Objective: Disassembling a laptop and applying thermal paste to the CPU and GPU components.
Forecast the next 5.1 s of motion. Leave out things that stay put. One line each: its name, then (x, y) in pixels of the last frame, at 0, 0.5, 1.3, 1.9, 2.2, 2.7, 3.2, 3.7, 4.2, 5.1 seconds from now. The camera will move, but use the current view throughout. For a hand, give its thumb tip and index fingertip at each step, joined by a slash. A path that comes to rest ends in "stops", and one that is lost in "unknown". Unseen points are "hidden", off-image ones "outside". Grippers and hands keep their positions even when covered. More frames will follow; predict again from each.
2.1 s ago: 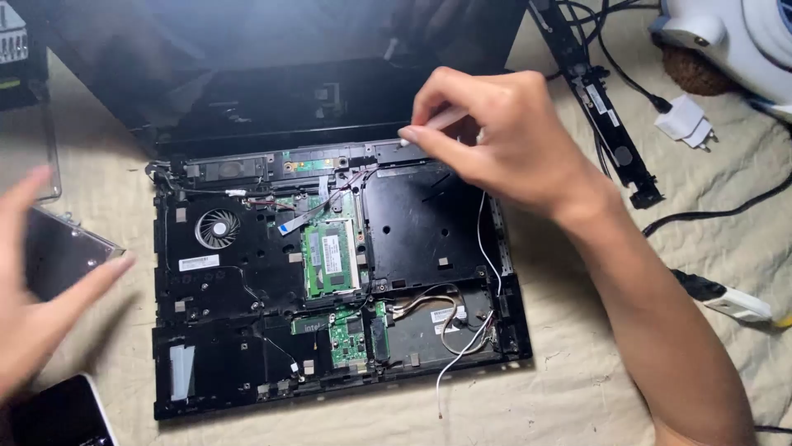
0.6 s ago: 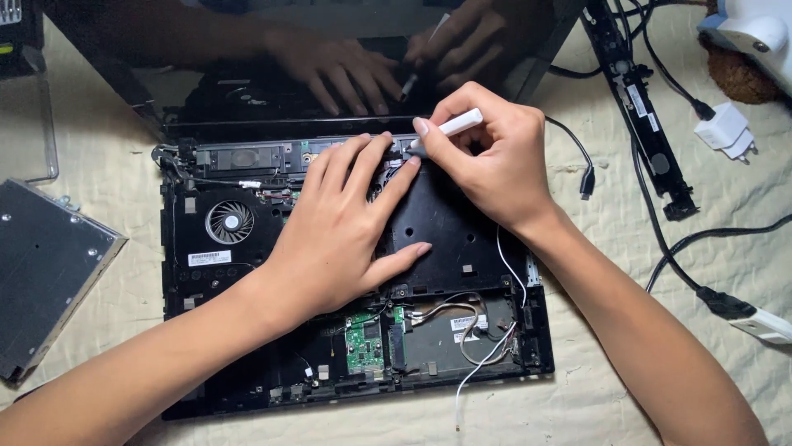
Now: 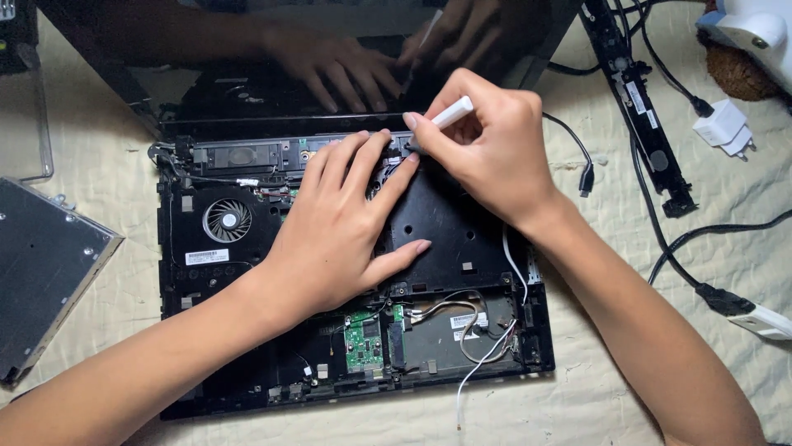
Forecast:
white precision screwdriver: (445, 118) (422, 105) hidden hidden (422, 113) (439, 98) (265, 91) (263, 106) (269, 111) hidden
left hand: (429, 242)/(412, 158) (427, 240)/(409, 156) (423, 242)/(401, 168) (425, 241)/(407, 160) (426, 241)/(408, 157) (423, 242)/(408, 154) (226, 145)/(244, 142) (262, 137)/(230, 147) (271, 145)/(220, 134) (219, 142)/(225, 129)
right hand: (408, 114)/(439, 133) (417, 108)/(417, 105) (382, 111)/(405, 100) (413, 131)/(402, 114) (380, 101)/(419, 104) (399, 88)/(411, 83) (253, 130)/(271, 120) (240, 122)/(264, 126) (251, 124)/(272, 130) (248, 132)/(243, 119)

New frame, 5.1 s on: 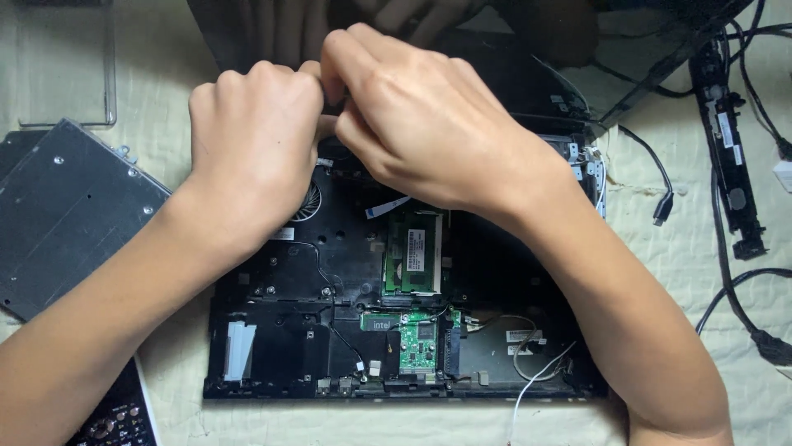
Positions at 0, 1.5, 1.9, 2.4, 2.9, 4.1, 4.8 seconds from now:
left hand: (291, 116)/(300, 103) (314, 133)/(295, 140) (359, 121)/(329, 128) (360, 134)/(365, 131) (346, 108)/(350, 138) (367, 133)/(371, 97) (371, 136)/(353, 98)
right hand: (353, 113)/(351, 98) (364, 129)/(324, 88) (312, 99)/(367, 78) (378, 95)/(384, 98) (316, 70)/(373, 72) (346, 80)/(377, 77) (338, 72)/(375, 79)

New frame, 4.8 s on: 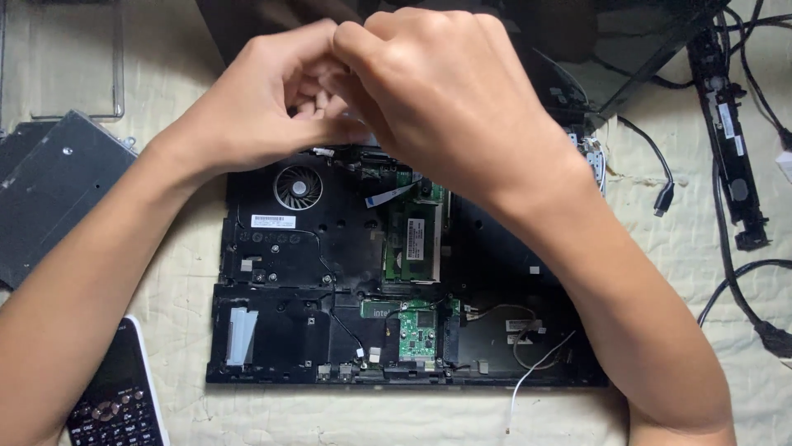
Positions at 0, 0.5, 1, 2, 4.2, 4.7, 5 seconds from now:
left hand: (373, 128)/(354, 91) (364, 112)/(376, 118) (363, 110)/(343, 125) (348, 118)/(317, 128) (345, 107)/(334, 118) (336, 112)/(336, 119) (382, 125)/(376, 131)
right hand: (340, 64)/(376, 71) (389, 78)/(407, 94) (357, 90)/(390, 99) (360, 78)/(351, 96) unknown

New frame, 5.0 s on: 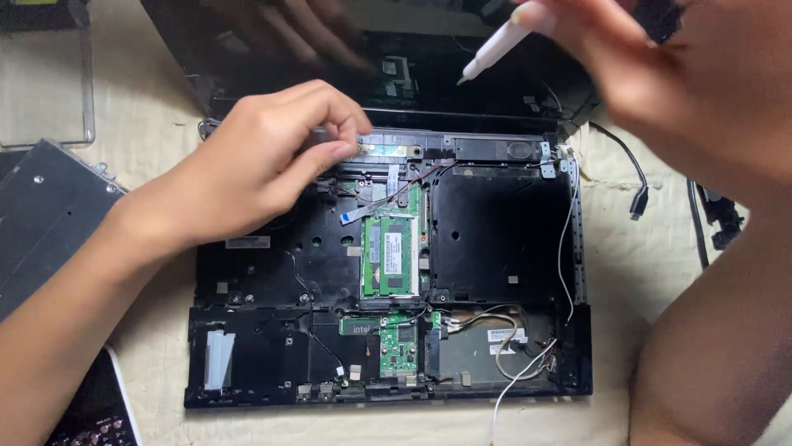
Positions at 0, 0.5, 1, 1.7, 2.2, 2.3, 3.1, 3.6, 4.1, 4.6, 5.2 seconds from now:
white precision screwdriver: hidden (473, 70) (488, 124) (477, 195) (392, 180) (389, 190) (391, 188) (389, 198) (394, 201) (460, 323) (458, 304)
left hand: (349, 144)/(343, 150) (371, 167)/(372, 152) (366, 143)/(363, 140) (308, 197)/(271, 168) (284, 167)/(260, 154) (279, 175)/(253, 156) (281, 187)/(262, 164) (281, 190)/(263, 168) (286, 215)/(273, 163) (330, 135)/(347, 94) (373, 165)/(388, 131)

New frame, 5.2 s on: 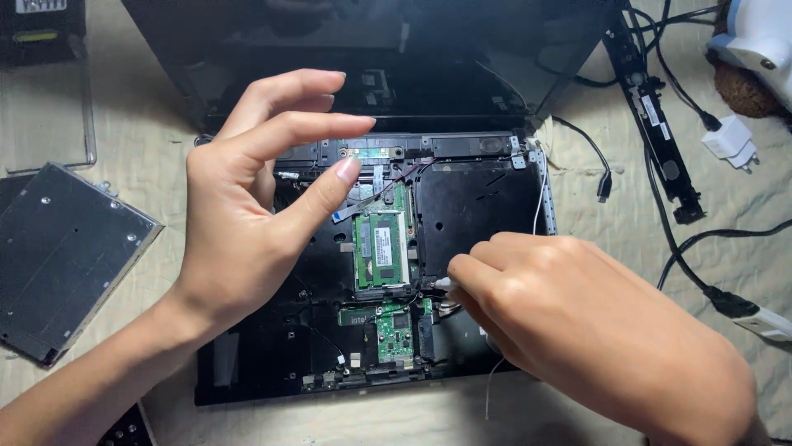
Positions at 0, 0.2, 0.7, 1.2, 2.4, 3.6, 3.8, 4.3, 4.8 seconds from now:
left hand: (354, 159)/(365, 128) (354, 163)/(365, 131) (393, 229)/(423, 208) (423, 287)/(447, 282) (441, 285)/(451, 288) (427, 279)/(447, 284) (432, 282)/(442, 294) (432, 291)/(433, 300) (436, 286)/(456, 277)
right hand: (484, 297)/(505, 318) (485, 297)/(506, 321) (491, 303)/(504, 321) (495, 310)/(495, 323) (519, 314)/(495, 323) (514, 299)/(479, 313) (498, 291)/(477, 305) (422, 312)/(455, 302) (422, 285)/(459, 300)

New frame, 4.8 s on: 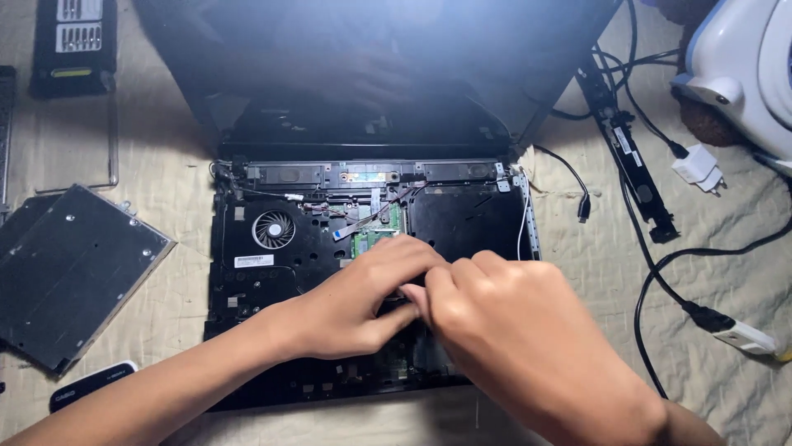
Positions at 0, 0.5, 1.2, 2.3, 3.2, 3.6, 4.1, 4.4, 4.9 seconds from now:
white precision screwdriver: hidden hidden (411, 232) (389, 211) stops
left hand: (430, 296)/(448, 288) (431, 312)/(438, 295) (414, 255)/(415, 259) (402, 235)/(410, 221) stops
right hand: (417, 296)/(451, 310) (416, 314)/(452, 315) (481, 286)/(485, 288) (442, 296)/(438, 310) (434, 300)/(432, 316) (433, 304)/(427, 316) (441, 301)/(430, 315) (436, 305)/(435, 324) (462, 293)/(460, 308)

